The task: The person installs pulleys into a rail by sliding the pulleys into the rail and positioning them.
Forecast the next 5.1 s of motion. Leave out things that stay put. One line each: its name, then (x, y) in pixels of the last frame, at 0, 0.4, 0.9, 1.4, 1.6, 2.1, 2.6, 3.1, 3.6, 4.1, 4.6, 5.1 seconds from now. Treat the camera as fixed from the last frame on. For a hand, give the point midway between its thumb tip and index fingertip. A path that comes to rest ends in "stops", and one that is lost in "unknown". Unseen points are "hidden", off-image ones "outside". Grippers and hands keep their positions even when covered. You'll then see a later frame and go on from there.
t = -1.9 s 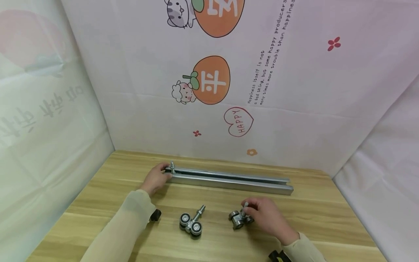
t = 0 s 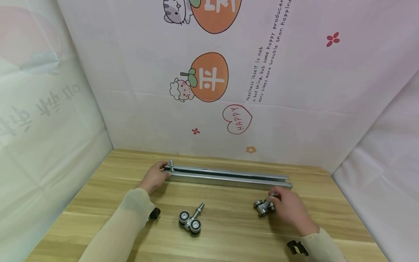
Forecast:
four-wheel metal pulley with bolt: (264, 207) (271, 206) (273, 207) (276, 206) (278, 207) (283, 205) (292, 203) (301, 197) (306, 192) (303, 190) stops
right hand: (272, 197) (279, 196) (281, 197) (283, 196) (285, 197) (292, 197) (302, 194) (312, 188) (316, 182) (315, 181) (314, 179) (311, 179)

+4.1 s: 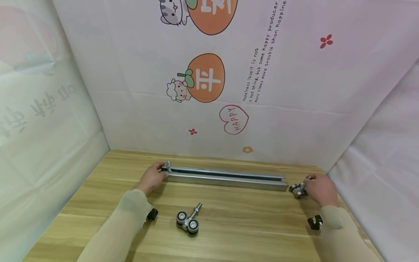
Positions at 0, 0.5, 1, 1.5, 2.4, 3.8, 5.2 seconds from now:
four-wheel metal pulley with bolt: (299, 189) (298, 187) (297, 187) (297, 187) (294, 185) (286, 180) (283, 181)
right hand: (310, 180) (309, 178) (307, 178) (306, 178) (301, 176) (288, 174) (288, 177)

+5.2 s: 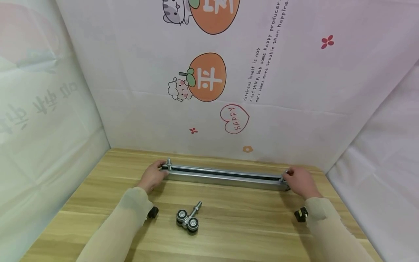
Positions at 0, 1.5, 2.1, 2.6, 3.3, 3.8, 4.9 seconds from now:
four-wheel metal pulley with bolt: (283, 180) (250, 175) (239, 173) (229, 172) stops
right hand: (288, 177) (254, 173) (243, 172) (233, 171) (230, 171) (234, 164) (211, 191)

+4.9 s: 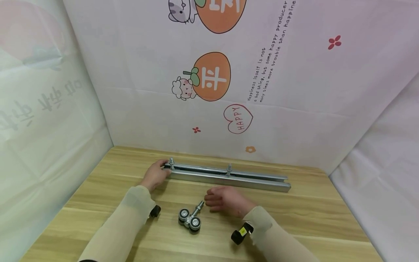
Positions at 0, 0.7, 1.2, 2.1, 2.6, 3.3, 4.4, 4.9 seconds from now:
four-wheel metal pulley with bolt: (191, 218) (191, 218) (190, 219) (190, 219) (189, 219) (207, 219) (227, 207) (226, 210)
right hand: (213, 191) (209, 194) (205, 197) (203, 205) (201, 205) (215, 201) (232, 192) (231, 201)

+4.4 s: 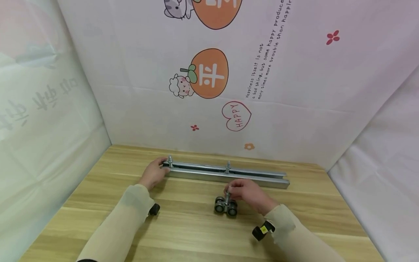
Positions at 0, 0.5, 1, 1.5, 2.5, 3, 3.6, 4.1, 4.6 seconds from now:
four-wheel metal pulley with bolt: (226, 205) (225, 207) (227, 207) (233, 208) (244, 207) (263, 206) (291, 203) (310, 198) (317, 191)
right hand: (231, 190) (230, 199) (231, 200) (238, 200) (249, 200) (268, 199) (297, 196) (319, 190) (326, 183)

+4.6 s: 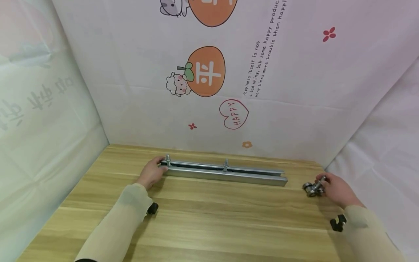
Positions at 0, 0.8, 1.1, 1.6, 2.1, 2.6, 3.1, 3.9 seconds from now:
four-wheel metal pulley with bolt: (314, 188) (295, 181) (294, 180) (292, 179) (283, 175) (275, 173) stops
right hand: (323, 180) (302, 173) (300, 172) (295, 171) (287, 169) (280, 169) stops

